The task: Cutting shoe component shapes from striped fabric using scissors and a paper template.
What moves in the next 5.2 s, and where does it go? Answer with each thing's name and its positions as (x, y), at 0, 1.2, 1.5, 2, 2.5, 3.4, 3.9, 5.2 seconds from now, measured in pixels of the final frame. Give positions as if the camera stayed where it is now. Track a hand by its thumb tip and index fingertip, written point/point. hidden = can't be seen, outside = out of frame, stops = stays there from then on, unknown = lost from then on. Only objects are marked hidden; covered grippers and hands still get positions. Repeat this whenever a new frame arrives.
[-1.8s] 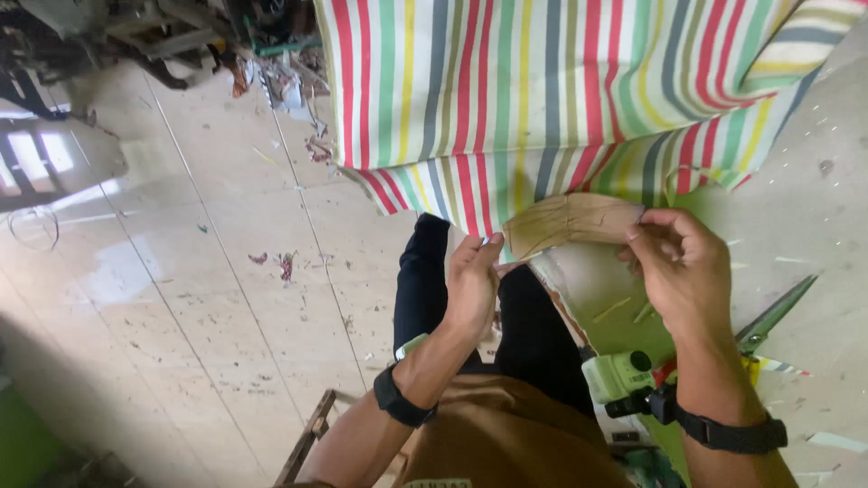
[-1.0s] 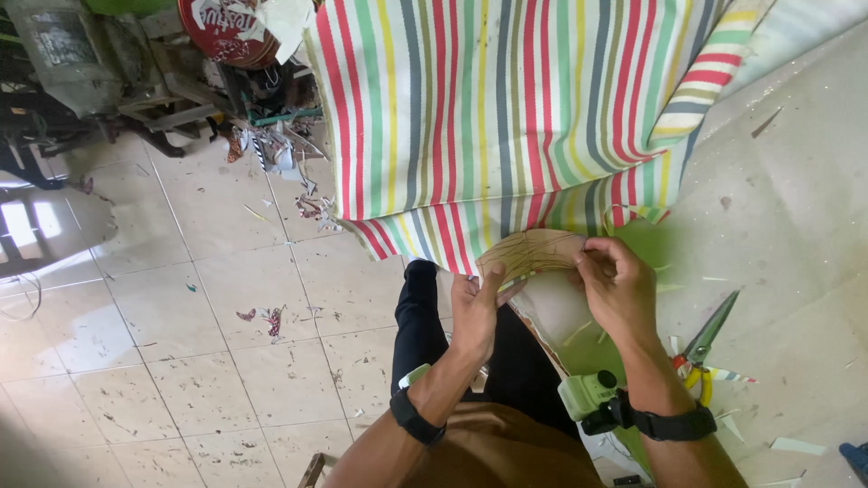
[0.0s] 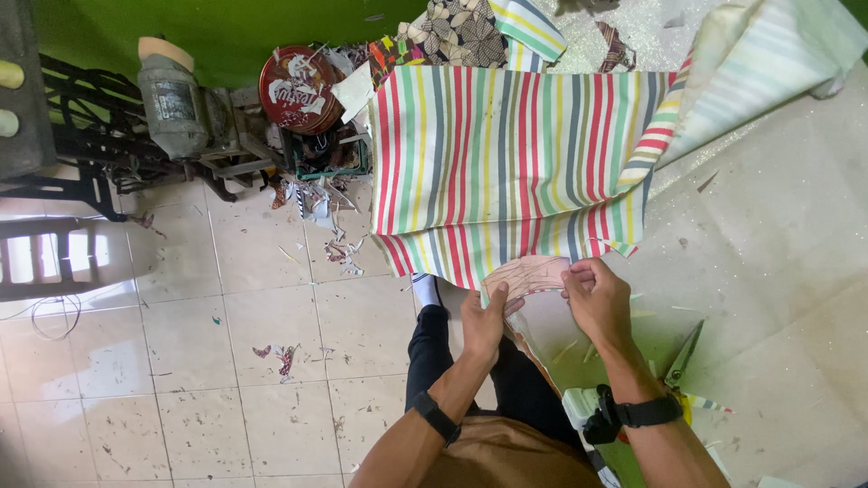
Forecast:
curved paper template: (526, 275) (528, 275) (529, 276) (529, 277) (531, 281) (527, 288) (527, 294) (521, 290)
large striped fabric sheet: (513, 168) (517, 169) (515, 172) (509, 173) (506, 177) (503, 181) (502, 185) (488, 195)
left hand: (503, 283)/(505, 280) (520, 289)/(513, 273) (518, 283)/(511, 272) (516, 283)/(520, 274) (520, 289)/(513, 276) (515, 294)/(506, 281) (530, 296)/(523, 282) (525, 294)/(519, 277)
right hand: (564, 274)/(571, 273) (566, 275)/(572, 277) (565, 275)/(571, 276) (575, 289)/(586, 280) (579, 283)/(589, 291) (572, 295)/(577, 285) (569, 297)/(573, 293) (641, 411)/(674, 410)

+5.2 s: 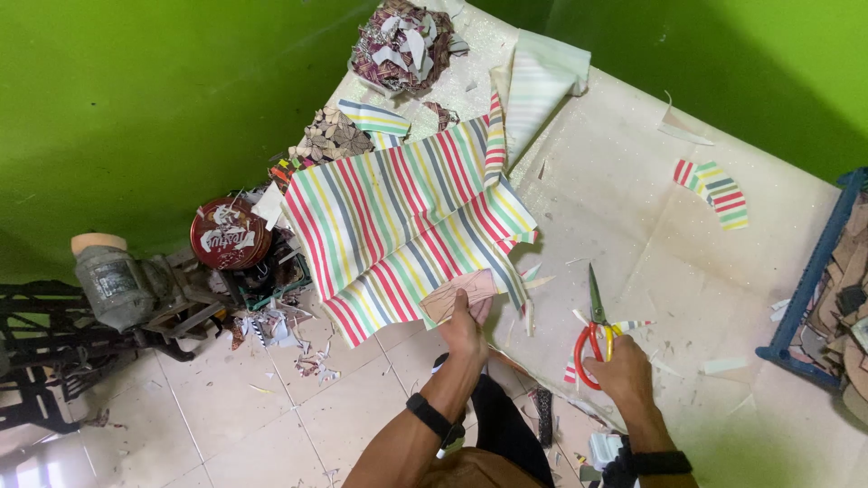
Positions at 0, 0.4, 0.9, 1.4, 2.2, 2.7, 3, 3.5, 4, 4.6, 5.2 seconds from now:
red and yellow handled scissors: (597, 324) (566, 368) (523, 346) (511, 326) (510, 319) (511, 314) (514, 314) (513, 306) (507, 300) (503, 306) (557, 321)
right hand: (591, 359)/(614, 348) (579, 393)/(565, 378) (534, 367)/(521, 360) (523, 343)/(507, 340) (521, 339)/(501, 345) (515, 342)/(506, 344) (515, 342)/(509, 348) (515, 333)/(508, 339) (511, 328)/(508, 335) (507, 331)/(505, 335) (590, 336)/(566, 347)

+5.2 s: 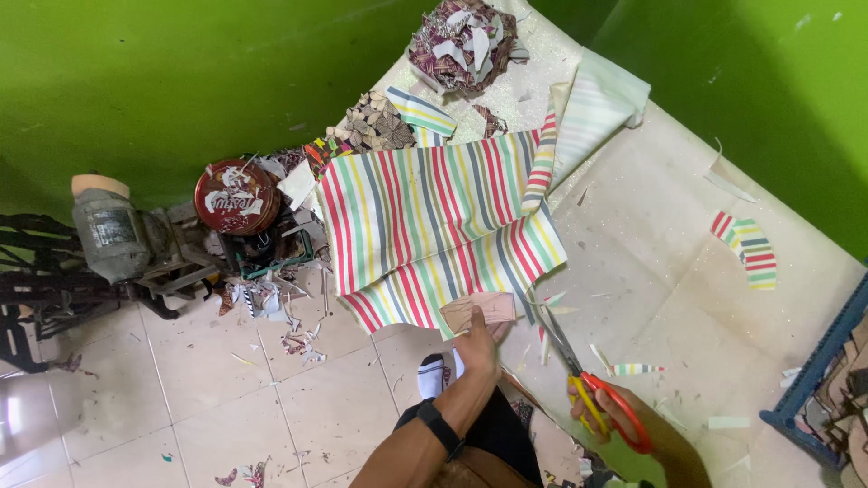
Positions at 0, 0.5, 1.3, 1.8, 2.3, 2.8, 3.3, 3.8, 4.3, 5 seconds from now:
curved paper template: (477, 309) (481, 314) (478, 308) (479, 310) (482, 310) (487, 312) (490, 309) (497, 311) (496, 310) (500, 317)
red and yellow handled scissors: (578, 374) (575, 323) (550, 293) (545, 291) (542, 294) (540, 293) (536, 285) (533, 279) (529, 278) (519, 281)
large striped fabric sheet: (438, 230) (446, 229) (448, 220) (446, 220) (449, 219) (450, 220) (450, 214) (447, 213) (443, 210) (451, 213)
left hand: (478, 309)/(476, 304) (480, 312)/(481, 308) (477, 306)/(478, 303) (477, 308)/(481, 305) (481, 310)/(475, 303) (485, 313)/(479, 308) (487, 309)/(487, 305) (494, 311)/(490, 304) (493, 311)/(488, 304) (498, 317)/(495, 310)
right hand: (599, 385)/(572, 390) (584, 320)/(576, 342) (560, 281)/(568, 306) (553, 281)/(557, 305) (552, 290)/(559, 305) (553, 292)/(552, 306) (550, 289)/(556, 293) (547, 279)/(554, 282) (543, 277)/(545, 280) (534, 286)/(535, 287)

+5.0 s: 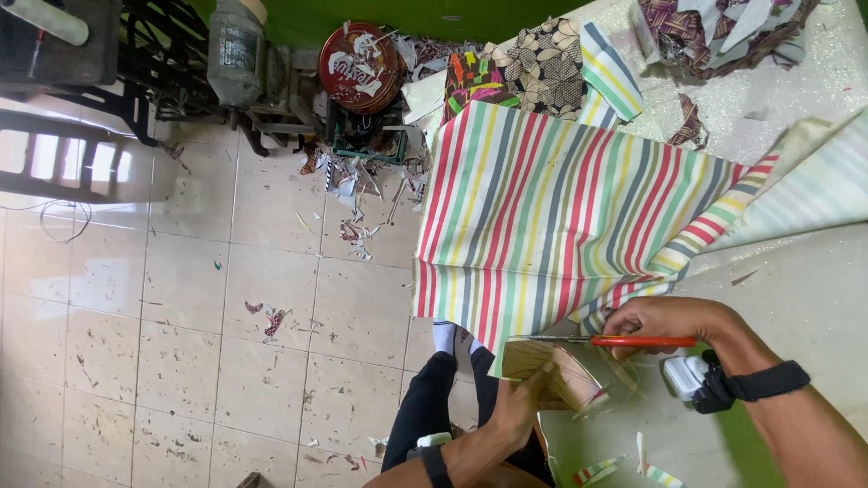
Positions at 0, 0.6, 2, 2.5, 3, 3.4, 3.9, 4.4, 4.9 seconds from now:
red and yellow handled scissors: (597, 340) (645, 373) (619, 362) (621, 344) (577, 328) (574, 328) (562, 323) (549, 320) (536, 325)
large striped fabric sheet: (559, 221) (550, 222) (544, 222) (541, 216) (536, 204) (537, 204) (534, 202) (536, 204) (530, 233)
left hand: (551, 366)/(550, 352) (552, 359)/(556, 351) (519, 353)/(528, 346) (519, 349)/(531, 344) (518, 345)/(526, 339) (517, 349)/(526, 345) (518, 349)/(527, 345) (526, 352)/(534, 351) (526, 354)/(534, 355)
right hand: (613, 358)/(612, 355) (647, 403)/(635, 383) (628, 393)/(615, 363) (640, 371)/(647, 367) (595, 352)/(594, 342) (591, 351)/(587, 338) (579, 344)/(582, 333) (569, 338)/(569, 318) (552, 346)/(556, 325)

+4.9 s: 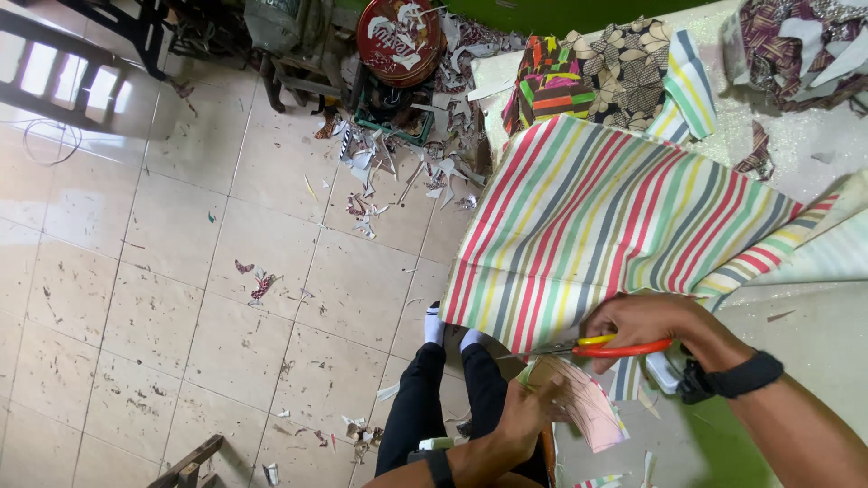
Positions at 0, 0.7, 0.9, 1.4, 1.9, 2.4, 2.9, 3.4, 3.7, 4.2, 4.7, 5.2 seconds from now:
curved paper template: (579, 397) (580, 409) (608, 390) (716, 420) outside outside outside outside outside outside outside outside
red and yellow handled scissors: (580, 350) (607, 364) (672, 364) (763, 485) outside outside outside outside outside outside outside outside
left hand: (559, 376)/(565, 378) (570, 390)/(576, 388) (591, 370)/(603, 366) (722, 406)/(738, 405) outside outside outside outside outside outside outside outside
right hand: (599, 376)/(598, 354) (629, 419)/(616, 377) (659, 418)/(658, 375) (703, 480)/(740, 465) outside outside outside outside outside outside outside outside

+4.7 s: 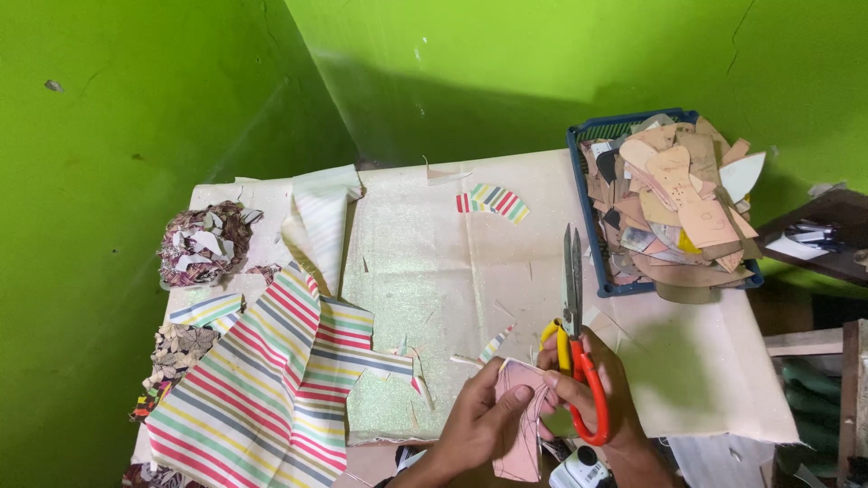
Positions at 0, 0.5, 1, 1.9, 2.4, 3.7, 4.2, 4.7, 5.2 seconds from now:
curved paper template: (522, 419) (524, 433) (530, 446) (515, 450) (513, 448) (490, 424) (477, 417) (469, 350) (437, 331)
red and yellow handled scissors: (572, 342) (586, 363) (591, 373) (577, 380) (576, 369) (526, 342) (520, 365) (530, 327) (501, 326)
left hand: (525, 390)/(536, 373) (523, 402)/(534, 377) (530, 413)/(542, 380) (523, 417)/(528, 404) (522, 417)/(521, 409) (503, 405)/(520, 407) (490, 415)/(487, 405) (386, 356)/(416, 358) (450, 346)/(451, 342)
right hand: (550, 378)/(550, 350) (560, 399)/(557, 371) (563, 408)/(562, 382) (554, 412)/(552, 383) (552, 405)/(546, 382) (518, 375)/(519, 364) (510, 402)/(516, 378) (507, 355)/(522, 338) (475, 348)/(492, 333)

